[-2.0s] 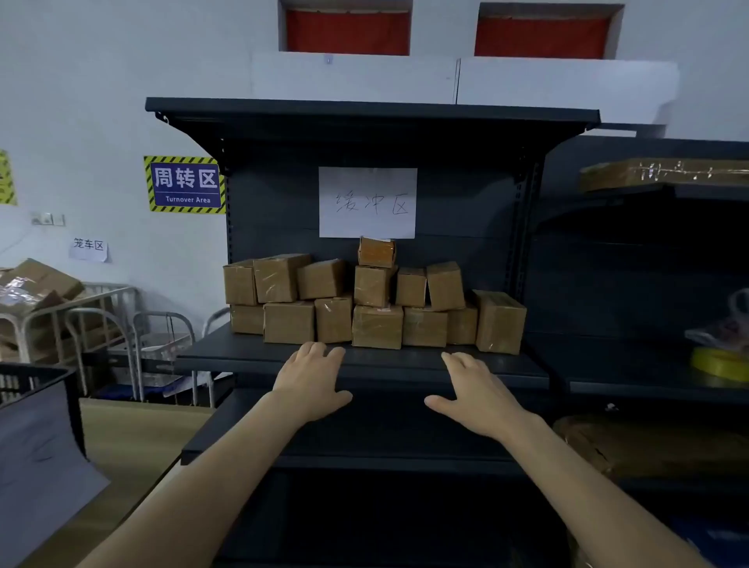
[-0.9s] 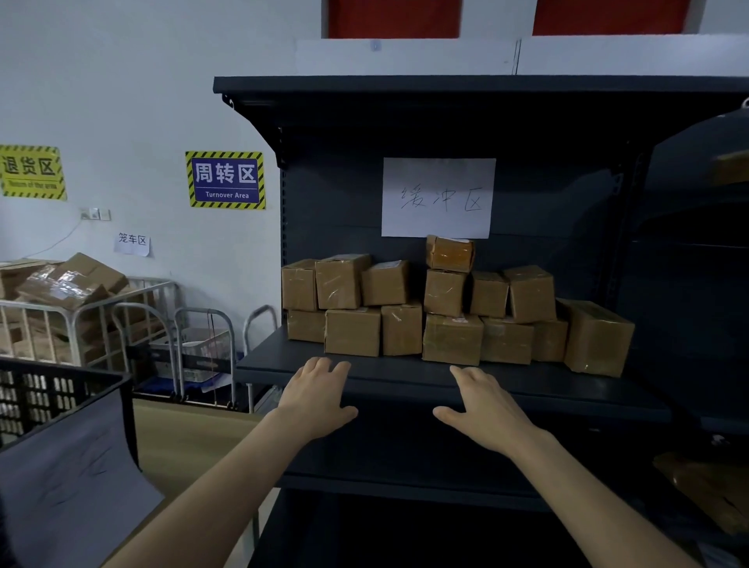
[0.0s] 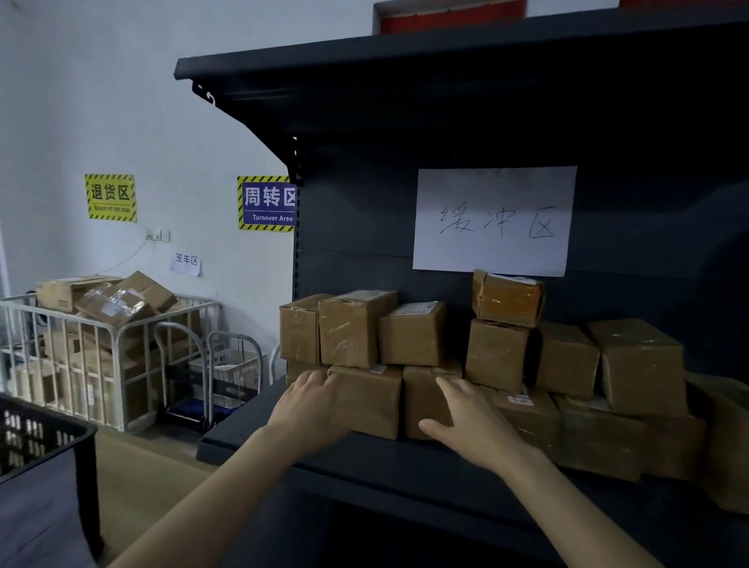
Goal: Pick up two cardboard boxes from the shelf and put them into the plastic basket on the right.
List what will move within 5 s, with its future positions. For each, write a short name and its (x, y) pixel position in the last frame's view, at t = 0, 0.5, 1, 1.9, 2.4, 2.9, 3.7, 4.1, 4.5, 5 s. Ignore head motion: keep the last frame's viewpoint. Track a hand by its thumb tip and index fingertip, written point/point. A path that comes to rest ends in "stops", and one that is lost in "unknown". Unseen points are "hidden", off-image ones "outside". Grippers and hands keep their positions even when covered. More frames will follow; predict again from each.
small cardboard box with yellow-logo label: (301, 328) (301, 328) (310, 324) (288, 319) (261, 342) (262, 354) (267, 375) stops
left hand: (353, 415)/(343, 368) (321, 352)/(306, 318) (312, 328)/(293, 297) (282, 304)/(259, 303) (234, 347)/(231, 347) (244, 392)/(250, 373) (252, 413)/(243, 382) (255, 402)/(228, 362) (298, 349)/(269, 311) (360, 317)/(317, 285)
right hand: (417, 415)/(434, 366) (388, 369)/(405, 330) (362, 347)/(381, 313) (343, 351)/(357, 326) (278, 359)/(278, 363) (285, 384)/(285, 363) (290, 413)/(305, 374) (301, 408)/(317, 372) (347, 379)/(361, 346) (389, 360)/(402, 333)

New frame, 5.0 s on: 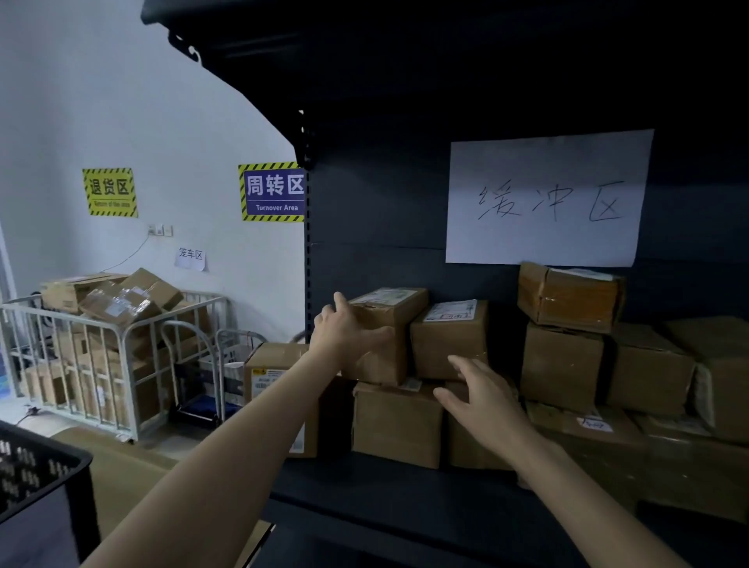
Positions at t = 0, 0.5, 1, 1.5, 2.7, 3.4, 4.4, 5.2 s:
small cardboard box with yellow-logo label: (272, 382) (272, 382) (272, 382) (272, 382) (272, 382) (280, 400) (323, 440) (273, 474)
tall taped cardboard box with blue-logo label: (384, 333) (385, 334) (390, 303) (390, 360) (412, 437) (424, 440) (426, 440) (396, 441)
left hand: (391, 326)/(336, 287) (407, 322)/(350, 300) (412, 367)/(330, 293) (365, 425)/(355, 388) (304, 476)/(286, 434) (273, 422)/(270, 364) (296, 477)/(304, 436) (233, 489)/(249, 451)
right hand: (433, 382)/(445, 345) (445, 381)/(451, 353) (417, 331)/(406, 326) (424, 426)/(434, 367) (416, 515)/(453, 457) (413, 518)/(445, 460) (430, 495)/(433, 462) (415, 490)/(410, 457)

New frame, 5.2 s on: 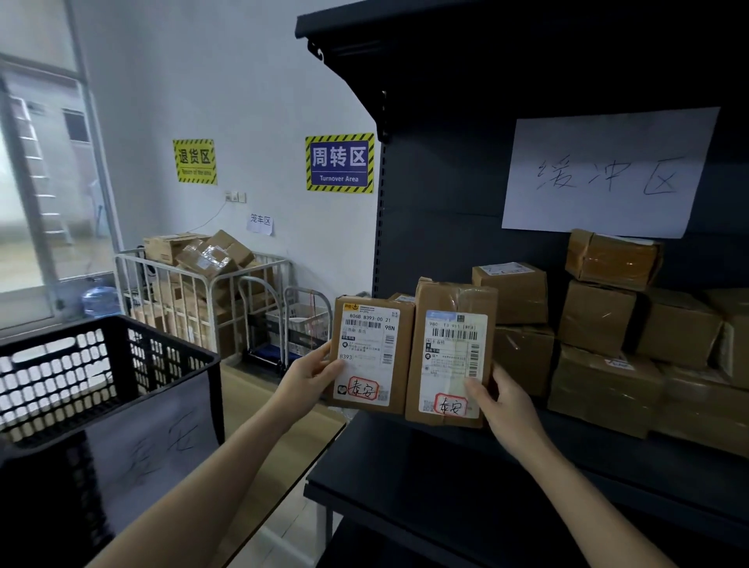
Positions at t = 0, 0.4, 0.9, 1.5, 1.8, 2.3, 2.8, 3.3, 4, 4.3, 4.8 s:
small cardboard box with yellow-logo label: (370, 354) (318, 363) (225, 367) (89, 319) (38, 313) (13, 317) (29, 351) (40, 389) (44, 416) (39, 420) (38, 421)
tall taped cardboard box with blue-logo label: (451, 354) (405, 356) (312, 346) (168, 297) (121, 290) (88, 290) (89, 320) (96, 363) (98, 389) (93, 394) (91, 390)
left hand: (342, 362)/(350, 343) (285, 371)/(290, 346) (185, 376)/(194, 358) (48, 328)/(59, 315) outside/(7, 311) outside (3, 360)/(1, 364) (11, 396)/(6, 403) (17, 430)/(22, 430) (12, 438)/(19, 435) (16, 438)/(8, 440)
right hand: (465, 376)/(462, 358) (421, 375)/(416, 367) (333, 362)/(328, 354) (195, 309)/(191, 305) (145, 297)/(144, 295) (104, 295)/(103, 292) (107, 321)/(106, 322) (110, 362)/(109, 361) (111, 383)/(110, 388) (112, 384)/(110, 395) (109, 384)/(105, 395)

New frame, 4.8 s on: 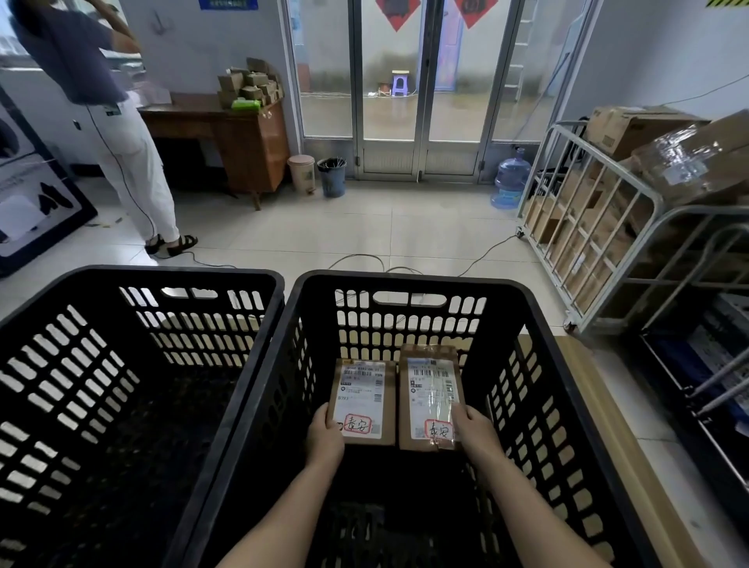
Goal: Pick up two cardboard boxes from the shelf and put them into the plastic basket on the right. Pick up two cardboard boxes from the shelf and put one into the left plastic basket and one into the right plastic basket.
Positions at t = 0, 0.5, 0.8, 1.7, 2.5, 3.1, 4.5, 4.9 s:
left hand: (332, 417)/(333, 401) (348, 393)/(328, 369) (366, 390)/(353, 372) (366, 434)/(370, 395) (364, 421)/(363, 399) (367, 470)/(367, 388) unknown
right hand: (454, 407)/(442, 413) (464, 398)/(475, 391) (467, 401)/(483, 386) (445, 441)/(440, 403) (444, 441)/(448, 395) (444, 495)/(468, 419) unknown

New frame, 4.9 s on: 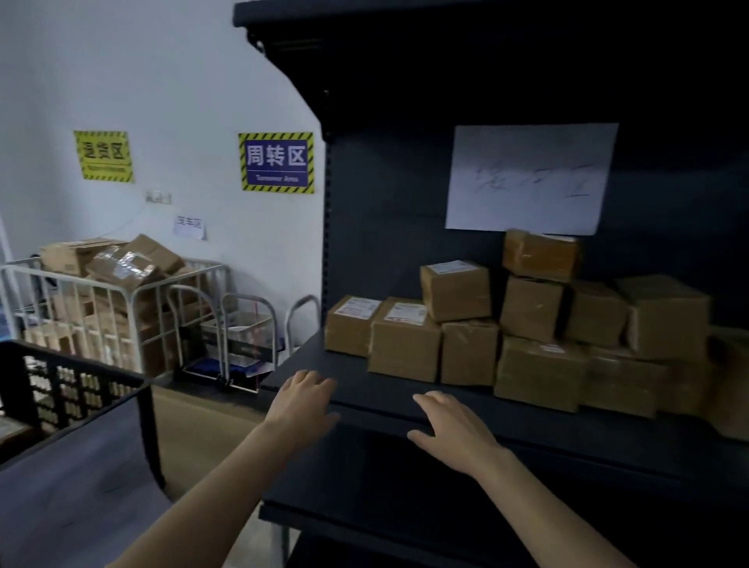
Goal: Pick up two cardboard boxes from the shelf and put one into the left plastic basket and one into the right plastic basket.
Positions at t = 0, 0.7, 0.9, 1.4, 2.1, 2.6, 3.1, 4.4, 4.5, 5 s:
cardboard box with scribbled label: (455, 290) (455, 290) (455, 290) (455, 291) (466, 286) (453, 346) (454, 370) (446, 367) stops
left hand: (340, 408)/(334, 380) (430, 377)/(421, 350) (417, 330)/(411, 312) (433, 265)/(428, 282) (447, 313)/(443, 280) (434, 384)/(428, 340) (431, 406)/(424, 357) (518, 256)/(497, 248) (518, 251)/(499, 248) (518, 249)/(528, 243)
right hand: (405, 426)/(410, 385) (503, 400)/(508, 366) (488, 341)/(498, 314) (471, 269)/(488, 265) (481, 316)/(494, 288) (475, 381)/(491, 344) (473, 407)/(484, 367) (578, 270)/(590, 261) (576, 257)/(585, 255) (584, 247)/(584, 257)

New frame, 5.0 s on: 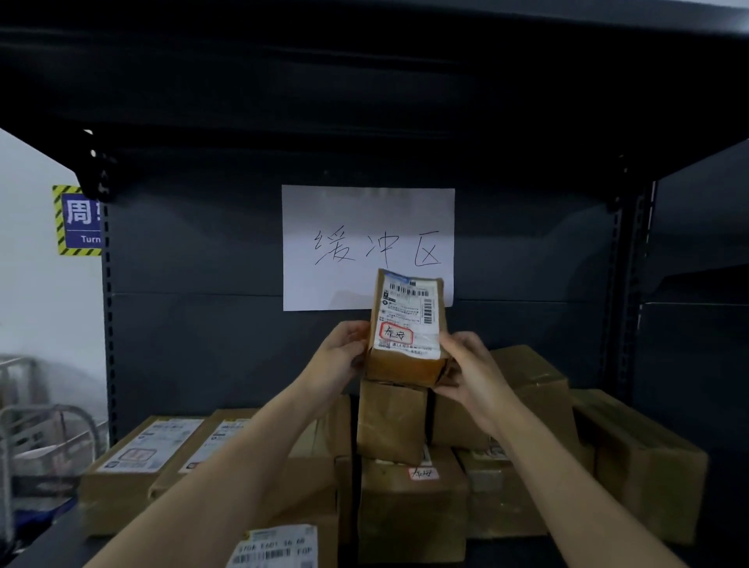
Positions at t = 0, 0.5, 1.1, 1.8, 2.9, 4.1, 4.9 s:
cardboard box with scribbled label: (284, 527) (284, 527) (284, 527) (283, 543) (257, 544) outside hidden
small box with orange tape: (406, 328) (423, 359) (406, 542) (393, 547) (373, 543) outside hidden
left hand: (364, 339)/(376, 330) (349, 373)/(358, 339) (182, 544)/(188, 486) outside/(235, 556) outside unknown
right hand: (437, 335)/(439, 348) (448, 397)/(467, 405) outside/(455, 564) outside/(420, 538) outside/(395, 534) outside unknown

